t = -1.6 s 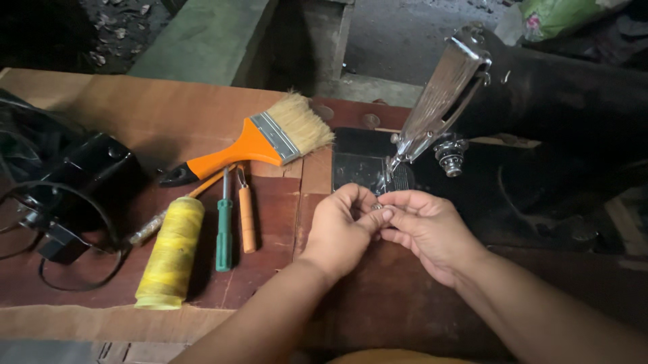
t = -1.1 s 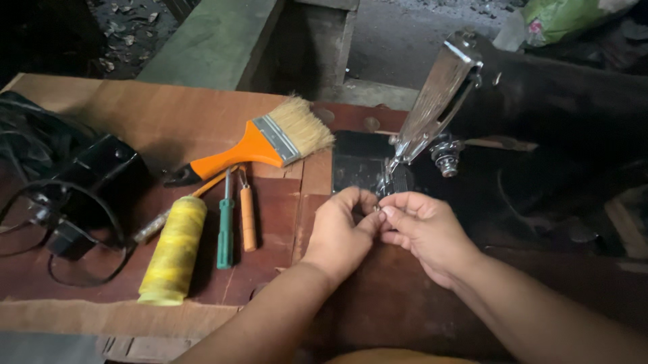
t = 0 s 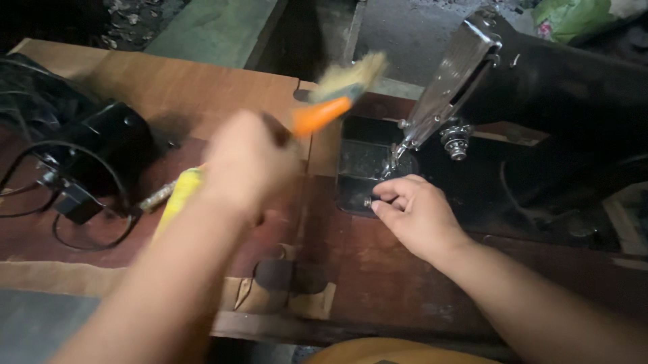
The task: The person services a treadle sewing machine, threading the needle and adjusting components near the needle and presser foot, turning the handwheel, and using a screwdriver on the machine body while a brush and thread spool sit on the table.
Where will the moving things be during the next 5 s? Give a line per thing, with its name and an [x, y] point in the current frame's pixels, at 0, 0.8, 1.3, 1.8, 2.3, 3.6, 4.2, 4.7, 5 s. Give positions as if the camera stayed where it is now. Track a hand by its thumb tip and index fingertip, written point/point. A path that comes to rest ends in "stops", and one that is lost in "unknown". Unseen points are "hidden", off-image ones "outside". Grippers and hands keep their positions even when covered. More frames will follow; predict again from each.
orange-handled paintbrush: [320, 113] [356, 132] [308, 117] [440, 230] [478, 197] outside outside outside outside
left hand: [283, 152]/[280, 152] [378, 217]/[388, 204] [378, 243]/[390, 237] [364, 256]/[386, 241] [366, 208]/[386, 201] [416, 215]/[425, 210] [416, 214]/[420, 211] [418, 217]/[426, 215] [419, 219]/[425, 217]
right hand: [377, 205]/[377, 193] [355, 159]/[339, 132] [332, 146]/[310, 138] [474, 247]/[439, 242] [466, 228]/[460, 210] outside outside outside outside

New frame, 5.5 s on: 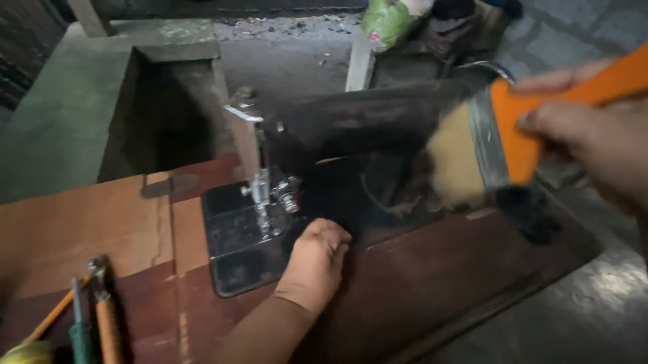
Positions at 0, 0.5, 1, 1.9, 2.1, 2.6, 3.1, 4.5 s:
orange-handled paintbrush: [518, 129] [540, 148] [532, 70] [453, 235] [442, 236] stops
green-handled screwdriver: [81, 339] [81, 339] [81, 339] [81, 339] [81, 339] [81, 339] hidden [418, 200]
left hand: [341, 244]/[347, 240] [333, 237]/[351, 228] [339, 235]/[353, 223] [338, 238]/[349, 228] [342, 239]/[353, 229] [343, 258]/[345, 238] [141, 301]/[126, 295] [370, 190]/[374, 180]
right hand: [533, 111]/[527, 86] [546, 122]/[531, 99] [540, 50]/[527, 47] [441, 252]/[426, 245] [428, 266]/[409, 247] [360, 270]/[346, 251] [339, 274]/[325, 256] [415, 199]/[410, 185]

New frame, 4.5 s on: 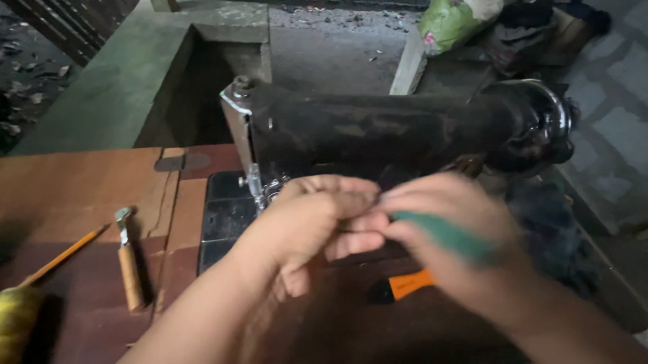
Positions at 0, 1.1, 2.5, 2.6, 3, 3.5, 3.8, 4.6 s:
green-handled screwdriver: [420, 224] [515, 51] [637, 47] [586, 116] [538, 124] [503, 131] [493, 138] [611, 122]
left hand: [366, 204]/[376, 194] [485, 187]/[474, 208] [449, 189]/[453, 194] [442, 193]/[446, 199] [433, 188]/[435, 200] [432, 199]/[442, 197] [428, 207]/[438, 200] [442, 187]/[443, 206]
right hand: [411, 225]/[407, 208] [485, 87]/[485, 79] [601, 47]/[592, 50] [538, 120]/[550, 108] [499, 132]/[509, 113] [481, 136]/[481, 130] [472, 144]/[477, 133] [572, 122]/[575, 123]

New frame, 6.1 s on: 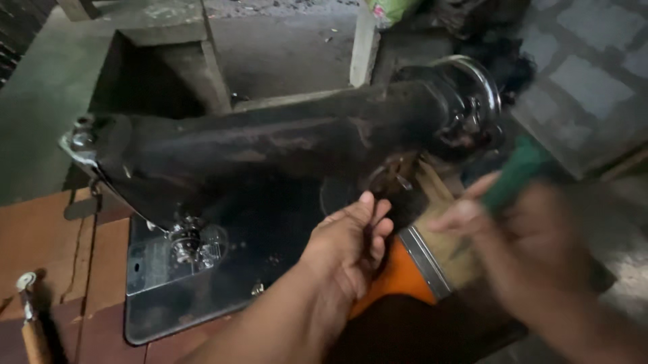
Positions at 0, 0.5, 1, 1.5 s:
green-handled screwdriver: [494, 199] [428, 209] [434, 202] [433, 195]
right hand: [470, 200]/[471, 191] [410, 202]/[407, 181] [408, 193]/[403, 178] [402, 187]/[401, 179]

